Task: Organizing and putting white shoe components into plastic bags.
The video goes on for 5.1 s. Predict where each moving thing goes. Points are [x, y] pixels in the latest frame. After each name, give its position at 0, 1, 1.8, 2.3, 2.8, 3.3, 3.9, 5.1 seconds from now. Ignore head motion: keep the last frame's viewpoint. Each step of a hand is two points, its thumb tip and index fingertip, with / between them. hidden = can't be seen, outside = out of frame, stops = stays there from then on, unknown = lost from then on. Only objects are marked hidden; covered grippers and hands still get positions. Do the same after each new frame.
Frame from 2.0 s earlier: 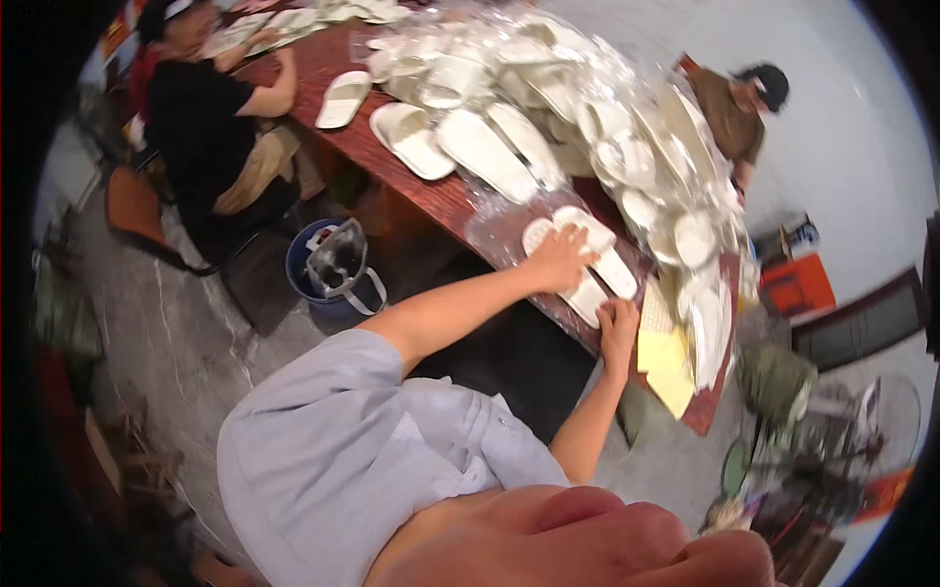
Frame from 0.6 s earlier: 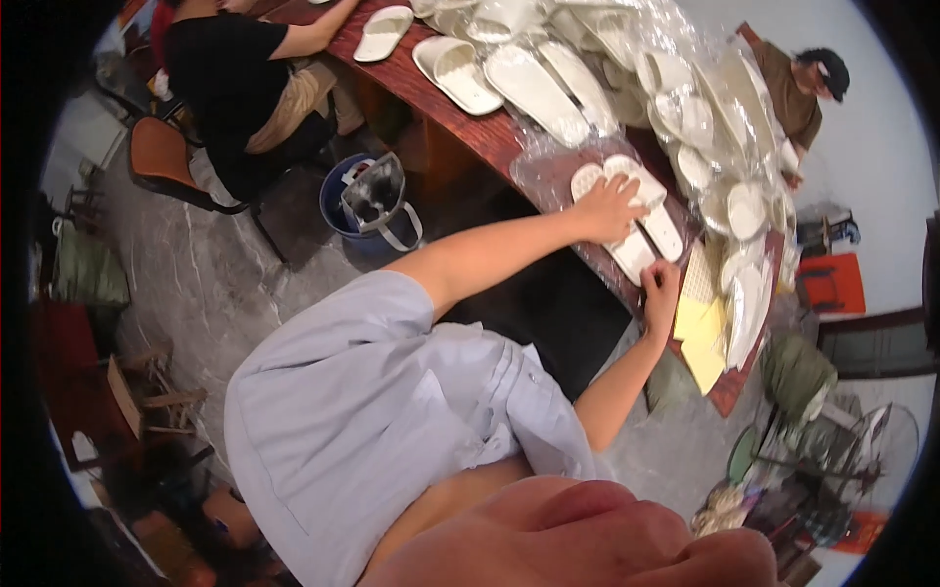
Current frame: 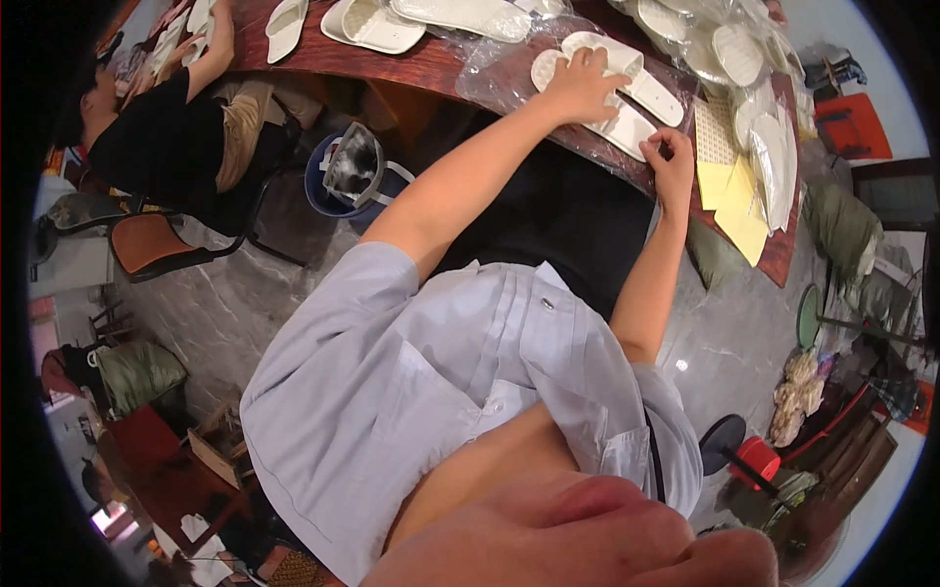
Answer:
pair of white slippers: [609, 92] [624, 95] [557, 50] outside hidden hidden hidden hidden
pair of white slippers: [773, 164] [773, 164] [773, 164] [773, 164] [773, 164] [773, 164] [775, 157] [772, 133]
left hand: [614, 113]/[629, 83] [647, 81]/[641, 55] [583, 34]/[573, 10] outside [584, 54]/[594, 27] [629, 144]/[639, 116] [630, 141]/[639, 111] [635, 149]/[649, 121]
right hand: [645, 148]/[655, 142] [699, 96]/[701, 92] [654, 103]/[654, 88] [642, 93]/[643, 81] [653, 103]/[654, 93] [652, 102]/[653, 92] [735, 149]/[774, 121] [862, 119]/[855, 97]

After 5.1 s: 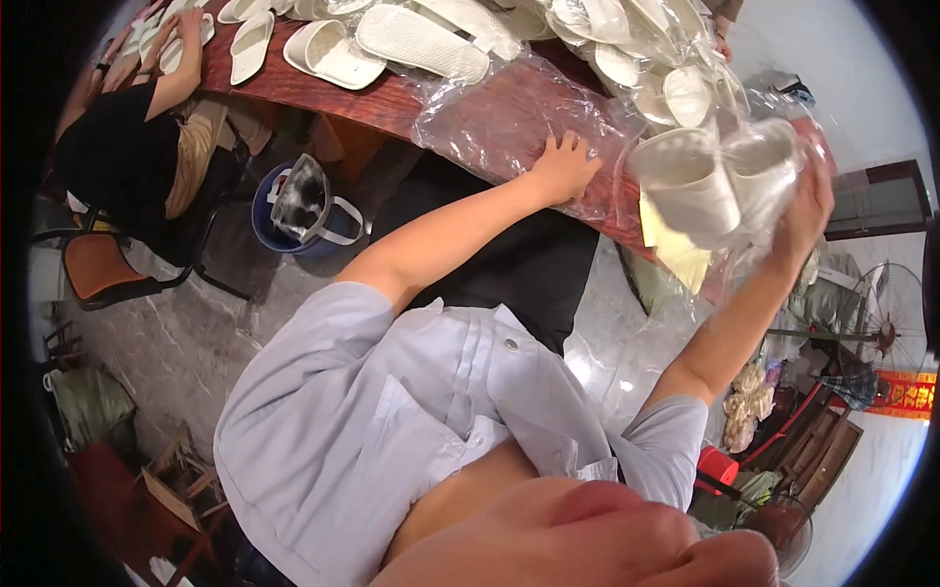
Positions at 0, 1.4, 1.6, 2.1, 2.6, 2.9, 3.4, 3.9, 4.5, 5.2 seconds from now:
pair of white slippers: [715, 179] [525, 154] [526, 147] [527, 148] [530, 132] [519, 127] [516, 125] [516, 130] [522, 127] [515, 124]
clear plastic bag: [715, 205] [529, 155] [529, 149] [538, 153] [537, 136] [532, 133] [532, 133] [537, 138] [549, 141] [542, 135]
left hand: [579, 191]/[594, 164] [584, 328]/[612, 326] [609, 278]/[635, 268] [486, 93]/[465, 91] [502, 55]/[492, 57] [478, 61]/[474, 56] [486, 67]/[490, 53] [483, 68]/[489, 54] [478, 69]/[484, 54] [478, 69]/[480, 55]
right hand: [806, 160]/[800, 139] [589, 169]/[590, 153] [597, 159]/[600, 154] [635, 200]/[630, 195] [600, 178]/[597, 165] [595, 202]/[601, 181] [600, 165]/[596, 139] [617, 155]/[612, 149] [618, 188]/[619, 169] [545, 174]/[518, 149]

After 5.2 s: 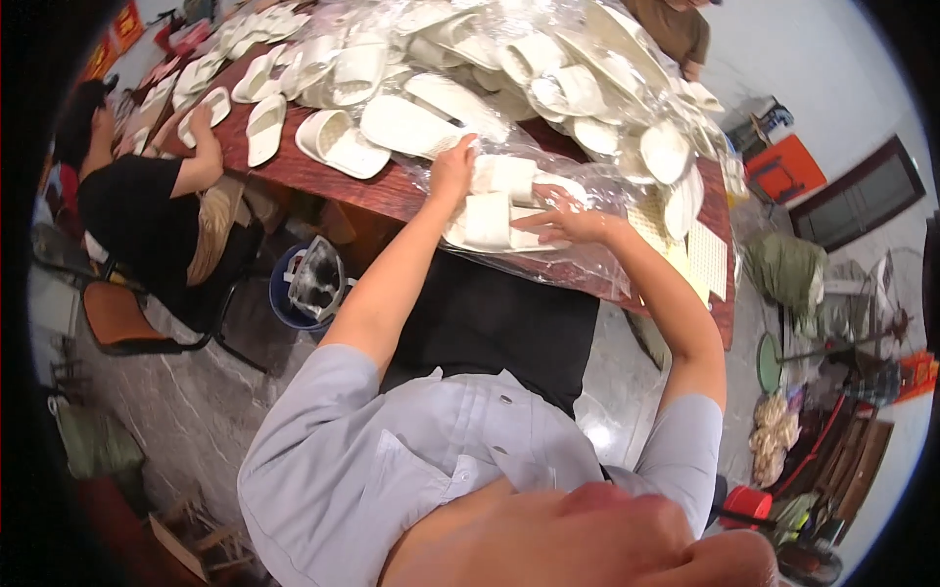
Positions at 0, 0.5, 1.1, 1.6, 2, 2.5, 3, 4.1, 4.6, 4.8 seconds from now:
pair of white slippers: [510, 203] [543, 226] [579, 244] [584, 242] [589, 247] [630, 249] [625, 201] [561, 211] [556, 222] [562, 226]
clear plastic bag: [536, 210] [526, 190] [520, 191] [472, 207] stops
left hand: [474, 151]/[475, 137] [476, 156]/[484, 141] [476, 164]/[479, 151] [584, 210]/[603, 176] [561, 237]/[566, 193] [560, 244]/[561, 206] [565, 244]/[558, 218] [530, 208]/[531, 196] [501, 180]/[501, 165] [516, 184]/[508, 186]
right hand: [543, 246]/[516, 225] [545, 236]/[537, 230] [573, 247]/[574, 244] [571, 250]/[569, 241] [570, 248]/[568, 241] [631, 257]/[631, 253] [622, 265]/[617, 241] [568, 223]/[567, 213] [576, 232]/[559, 210] [604, 234]/[592, 214]

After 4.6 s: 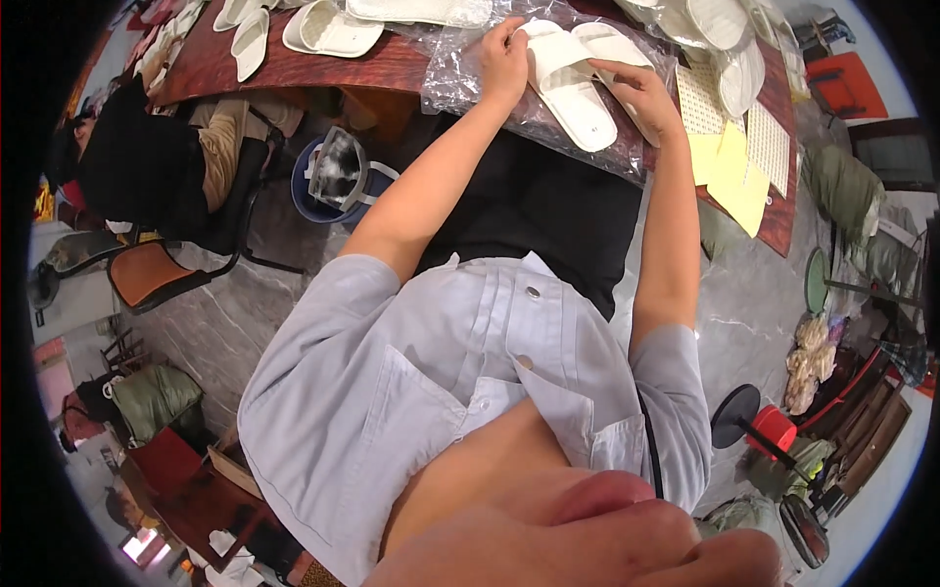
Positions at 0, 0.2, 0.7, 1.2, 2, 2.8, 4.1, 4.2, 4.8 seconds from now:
left hand: [521, 36]/[520, 22] [539, 40]/[532, 43] [564, 59]/[553, 55] [583, 68]/[574, 42] [612, 78]/[604, 43] [603, 83]/[604, 45] [608, 86]/[608, 47] [608, 83]/[609, 45] [616, 86]/[609, 49]
right hand: [615, 92]/[593, 67] [649, 97]/[633, 74] [672, 125]/[676, 118] [661, 130]/[669, 126] [656, 128]/[661, 123] [655, 58]/[668, 26] [701, 64]/[705, 50] [715, 77]/[713, 69] [662, 136]/[667, 133]

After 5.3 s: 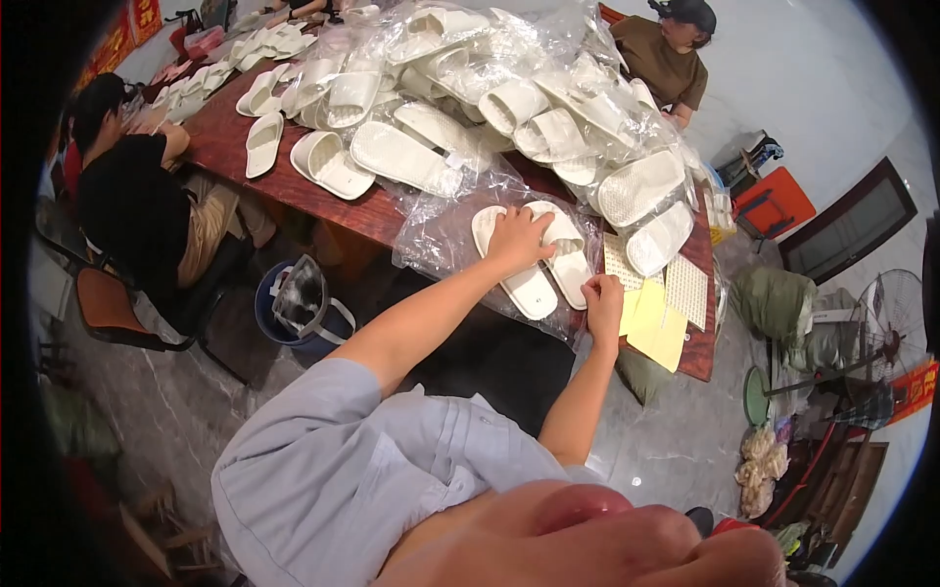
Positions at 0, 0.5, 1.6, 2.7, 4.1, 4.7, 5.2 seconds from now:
pair of white slippers: [533, 258] [533, 255] [536, 256] [537, 228] [263, 81] [250, 123] [250, 123]
left hand: [551, 251]/[552, 219] [555, 252]/[553, 217] [558, 251]/[556, 218] [539, 194]/[526, 178] [253, 53]/[233, 55] [533, 282]/[542, 253] [532, 278]/[539, 253]
right hand: [585, 291]/[590, 289] [588, 291]/[595, 288] [593, 291]/[600, 286] [608, 270]/[596, 265] [547, 277]/[558, 260] [543, 271]/[554, 253] [593, 251]/[605, 236]

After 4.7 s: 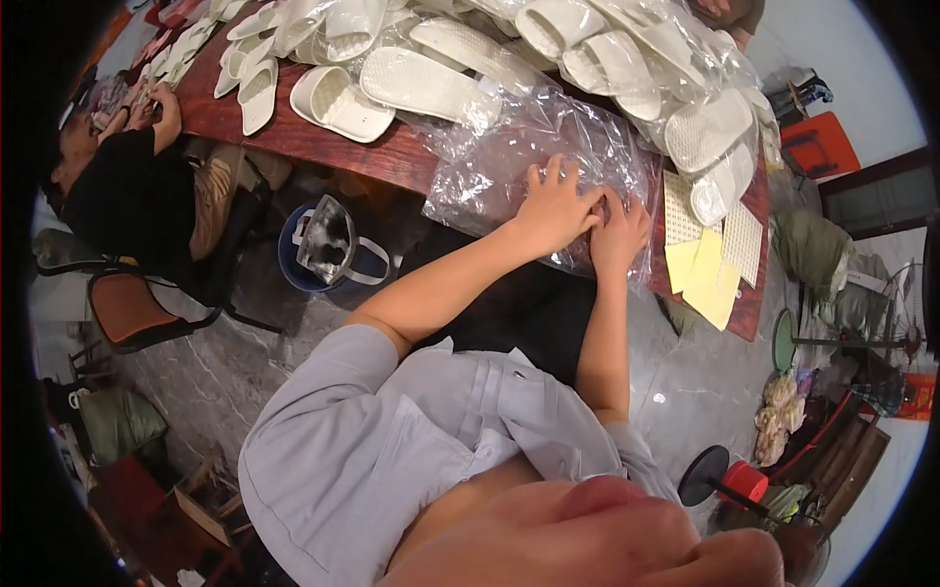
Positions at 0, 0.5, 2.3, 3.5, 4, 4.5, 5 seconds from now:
bagged pair of white slippers: [714, 154] [714, 155] [617, 156] [539, 175] [535, 179] [544, 177] [552, 178]
left hand: [590, 226]/[601, 195] [587, 218]/[596, 191] [628, 231]/[630, 186] [645, 374]/[674, 348] [476, 134]/[463, 119] [474, 139]/[459, 140] [482, 115]/[468, 111]
right hand: [599, 210]/[612, 191] [656, 196]/[669, 180] [625, 92]/[624, 94] [638, 196]/[633, 152] [615, 180]/[603, 160] [635, 211]/[640, 202] [668, 242]/[667, 236]

